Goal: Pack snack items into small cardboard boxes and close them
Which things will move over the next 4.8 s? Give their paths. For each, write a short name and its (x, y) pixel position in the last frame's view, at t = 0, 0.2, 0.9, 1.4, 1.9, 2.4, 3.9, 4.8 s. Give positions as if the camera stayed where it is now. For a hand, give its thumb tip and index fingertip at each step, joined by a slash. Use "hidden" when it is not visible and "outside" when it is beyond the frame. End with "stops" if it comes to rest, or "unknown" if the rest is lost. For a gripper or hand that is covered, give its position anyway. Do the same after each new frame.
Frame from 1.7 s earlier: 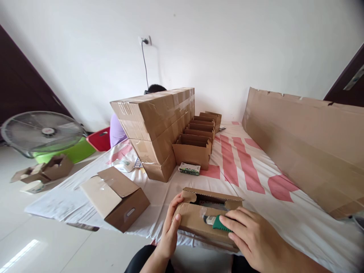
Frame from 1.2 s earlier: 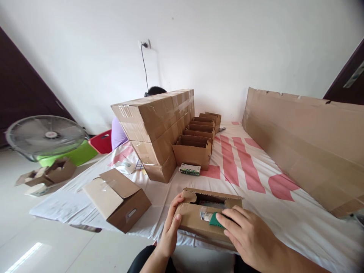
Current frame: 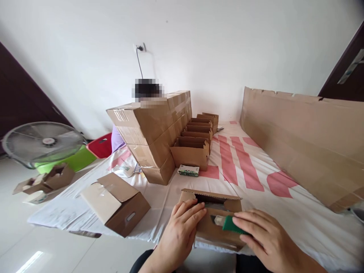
green utility knife: (234, 225) (242, 226) (236, 228) (239, 222) (227, 206) (229, 205) (223, 203) (227, 210)
left hand: (196, 222)/(210, 210) (198, 224)/(209, 215) (198, 212)/(207, 205) (189, 209)/(198, 209) (188, 212)/(197, 212) (188, 212)/(197, 213) (188, 212)/(196, 212) (198, 205)/(203, 204)
right hand: (245, 232)/(233, 222) (252, 231)/(240, 220) (246, 234)/(234, 224) (250, 227)/(238, 217) (232, 210)/(222, 206) (235, 208)/(224, 205) (228, 207)/(220, 203) (234, 212)/(225, 208)

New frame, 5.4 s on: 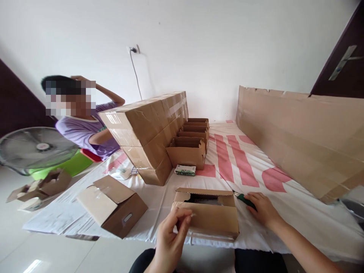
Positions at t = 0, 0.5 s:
green utility knife: (246, 201) (254, 200)
right hand: (248, 201)/(244, 196) (243, 263)/(242, 267)

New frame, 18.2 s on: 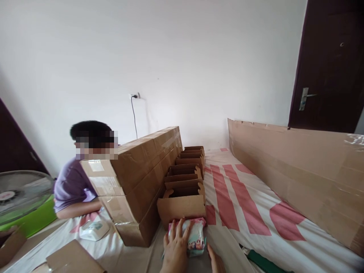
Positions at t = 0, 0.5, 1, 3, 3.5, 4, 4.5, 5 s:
small taped cardboard box: (69, 263) (69, 263) (69, 263) outside outside outside outside outside
pink, white and teal soft packet: (188, 234) (187, 229) (179, 223) stops
left hand: (175, 253)/(191, 221) (178, 242)/(190, 213) (175, 241)/(180, 219) (55, 263)/(50, 270) outside outside outside/(165, 260) outside/(163, 258)

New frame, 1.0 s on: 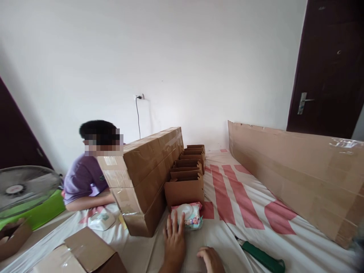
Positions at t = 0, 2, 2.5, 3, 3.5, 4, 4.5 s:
green utility knife: (260, 256) (260, 256) (260, 256) (260, 256) (260, 256) (256, 254) (257, 247)
small taped cardboard box: (84, 257) (94, 271) (147, 272) (196, 264) (194, 265) (197, 265) (204, 266)
left hand: (177, 232)/(181, 213) (75, 243)/(70, 249) (114, 265)/(111, 263) outside/(159, 272) (162, 267)/(169, 245) (160, 266)/(166, 244) (168, 267)/(173, 243)
right hand: outside/(196, 261) outside (208, 262)/(206, 242) (220, 268)/(215, 255) (220, 270)/(213, 258) (244, 254)/(238, 239) (261, 249)/(255, 242)

